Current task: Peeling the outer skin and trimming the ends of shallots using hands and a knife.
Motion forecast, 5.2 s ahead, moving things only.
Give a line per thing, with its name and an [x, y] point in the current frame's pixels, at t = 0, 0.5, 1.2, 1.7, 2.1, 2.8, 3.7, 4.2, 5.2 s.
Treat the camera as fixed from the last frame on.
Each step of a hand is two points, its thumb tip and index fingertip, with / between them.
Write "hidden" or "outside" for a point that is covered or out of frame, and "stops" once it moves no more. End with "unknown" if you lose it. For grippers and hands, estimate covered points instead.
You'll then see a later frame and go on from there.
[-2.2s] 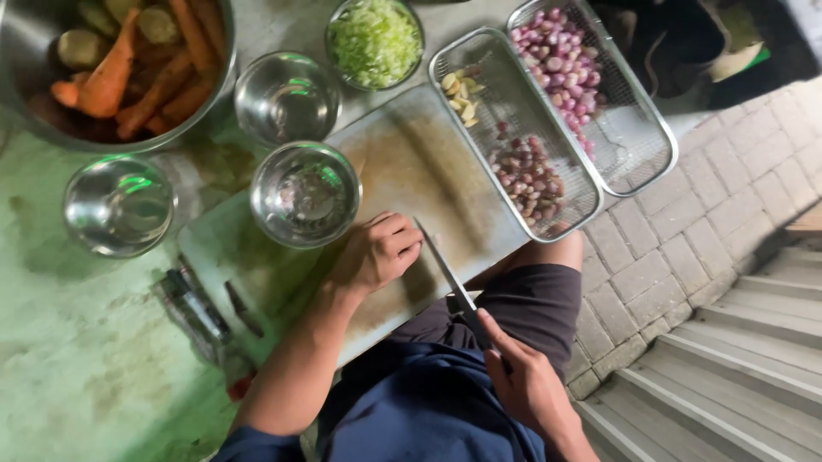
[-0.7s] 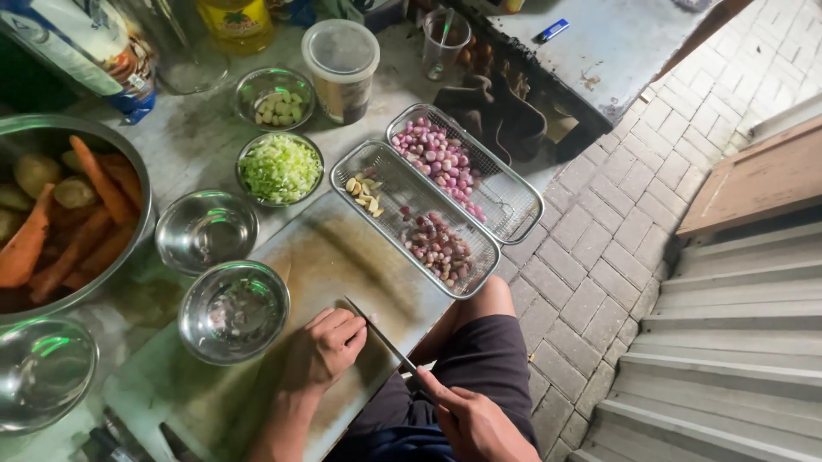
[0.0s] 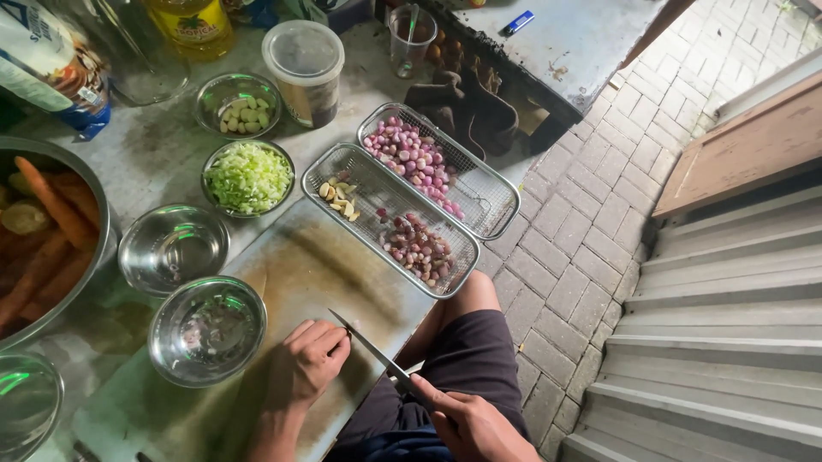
black-handled kitchen knife: [388, 363] [379, 356] [382, 360] [371, 355] [381, 364] [371, 357] [414, 374] [489, 403] [394, 365]
left hand: [339, 331]/[338, 350] [345, 334]/[342, 344] [340, 337]/[335, 358] [335, 333]/[329, 355] [337, 334]/[339, 341] [336, 334]/[338, 341] [366, 352]/[380, 343] [368, 342]/[366, 332] [370, 336]/[360, 309]
right hand: [436, 414]/[412, 375] [424, 406]/[402, 367] [439, 410]/[410, 377] [415, 404]/[392, 362] [430, 416]/[405, 376] [415, 407]/[393, 367] [442, 412]/[419, 391] [526, 445]/[505, 422] [419, 401]/[409, 363]

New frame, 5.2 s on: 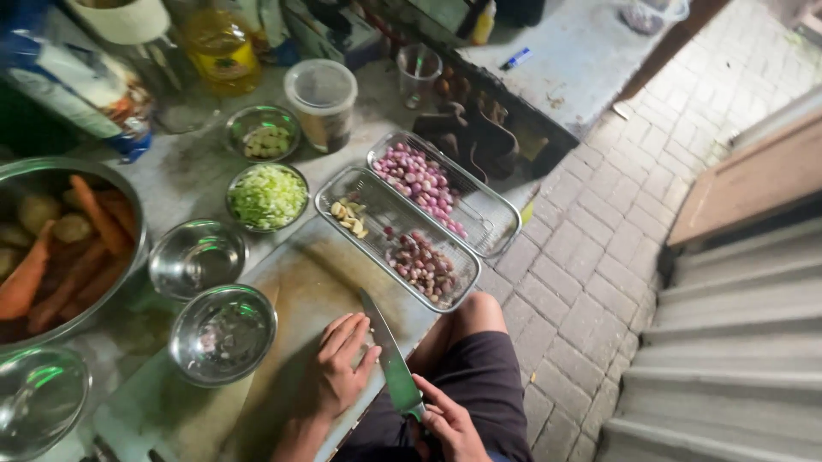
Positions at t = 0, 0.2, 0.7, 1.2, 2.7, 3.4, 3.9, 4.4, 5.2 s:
black-handled kitchen knife: [398, 376] [389, 372] [374, 387] [367, 378] [458, 369] [438, 382] [426, 377] [417, 372] [412, 354]
left hand: [375, 344]/[366, 317] [386, 338]/[357, 306] [389, 336]/[352, 307] [381, 334]/[347, 307] [230, 324]/[244, 304] [315, 345]/[322, 346] [315, 349]/[321, 355] [219, 326]/[241, 324] [358, 340]/[360, 313]
right hand: [422, 412]/[413, 375] [406, 407]/[401, 367] [382, 414]/[375, 374] [379, 418]/[373, 371] [478, 434]/[469, 386] [452, 432]/[451, 384] [446, 435]/[442, 390] [436, 435]/[430, 389] [430, 414]/[424, 368]

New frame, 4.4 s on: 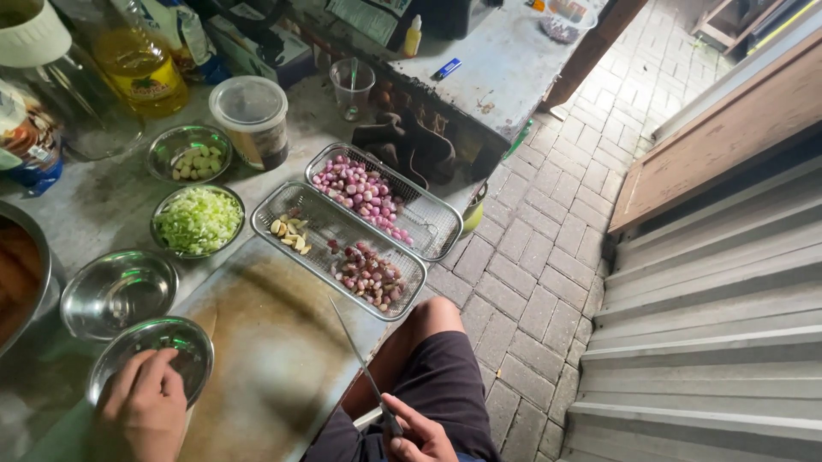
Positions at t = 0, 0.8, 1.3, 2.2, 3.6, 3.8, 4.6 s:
black-handled kitchen knife: [371, 381] [364, 363] [357, 348] [308, 311] stops
left hand: [149, 359]/[174, 353] [304, 356]/[304, 327] [321, 337]/[320, 326] [307, 331]/[307, 322] [310, 326]/[308, 315] [309, 329]/[309, 318] [311, 331]/[310, 322]
right hand: [391, 442]/[384, 396] [383, 421]/[374, 375] [380, 409]/[365, 370] [346, 369]/[335, 344] unknown

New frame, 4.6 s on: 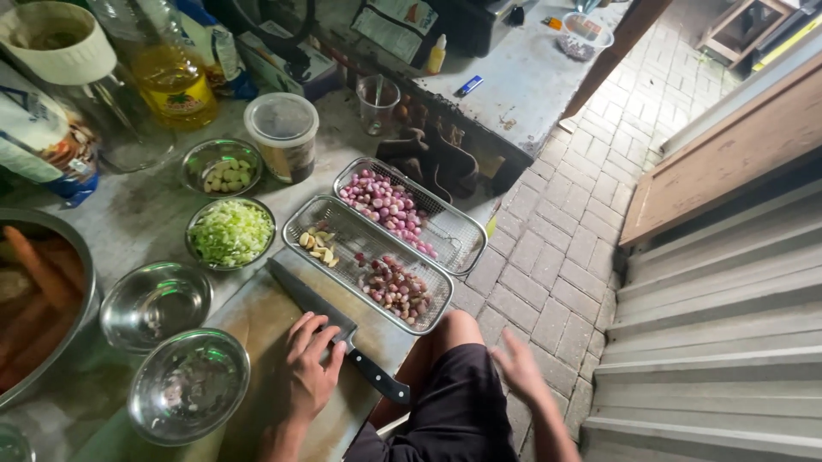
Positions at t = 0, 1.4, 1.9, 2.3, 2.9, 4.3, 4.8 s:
black-handled kitchen knife: [338, 327] [338, 327] [338, 327] [338, 327] [338, 327] [338, 323] [413, 386]
left hand: [339, 341]/[338, 332] [338, 342]/[334, 331] [337, 342]/[335, 332] [338, 340]/[336, 331] [338, 341]/[337, 330] [342, 341]/[340, 330] [361, 218]/[365, 222]
right hand: [494, 346]/[508, 327] [465, 358]/[479, 334] [464, 358]/[478, 334] [463, 358]/[477, 333] [463, 359]/[477, 334] [361, 395]/[356, 354] [463, 436]/[442, 396]

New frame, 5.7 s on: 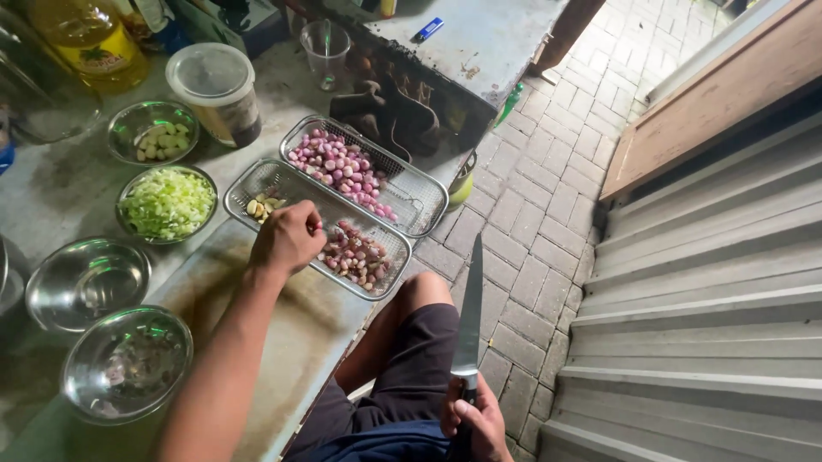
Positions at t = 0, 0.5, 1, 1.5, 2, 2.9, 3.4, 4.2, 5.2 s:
black-handled kitchen knife: [467, 344] [389, 363] [364, 354] [364, 383] [368, 388] [391, 386] [373, 394] [340, 365] [332, 363]
small purple shallot: [315, 228] [306, 286] [296, 353] [295, 344] stops
left hand: [313, 231]/[315, 231] [301, 344]/[309, 339] [294, 350]/[293, 361] [288, 347]/[284, 370] [286, 346]/[281, 370] [293, 345]/[296, 354] [290, 345]/[294, 354] [288, 344]/[287, 366] [285, 345]/[282, 370]
right hand: [457, 402]/[453, 389] [405, 403]/[399, 360] [391, 400]/[378, 355] [401, 429]/[380, 390] [410, 428]/[383, 395] [428, 432]/[404, 396] [413, 439]/[387, 403] [377, 408]/[355, 369] [367, 410]/[347, 372]

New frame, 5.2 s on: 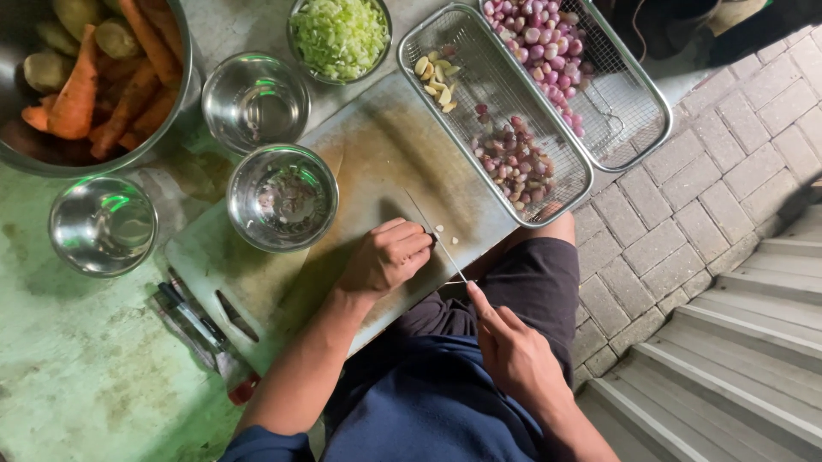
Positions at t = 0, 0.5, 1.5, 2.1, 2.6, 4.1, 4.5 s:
black-handled kitchen knife: [456, 267] [490, 295] [458, 273] [495, 314] [475, 297] [465, 283] [476, 306]
left hand: [422, 236]/[414, 260] [427, 237]/[425, 253] [424, 235]/[417, 256] [430, 238]/[430, 246] [426, 237]/[427, 248] [423, 236]/[418, 256] [428, 237]/[429, 246]
right hand: [480, 327]/[472, 285] [517, 360]/[508, 315] [485, 336]/[476, 291] [523, 383]/[515, 337] [502, 361]/[493, 315] [495, 345]/[483, 299] [503, 368]/[493, 321]

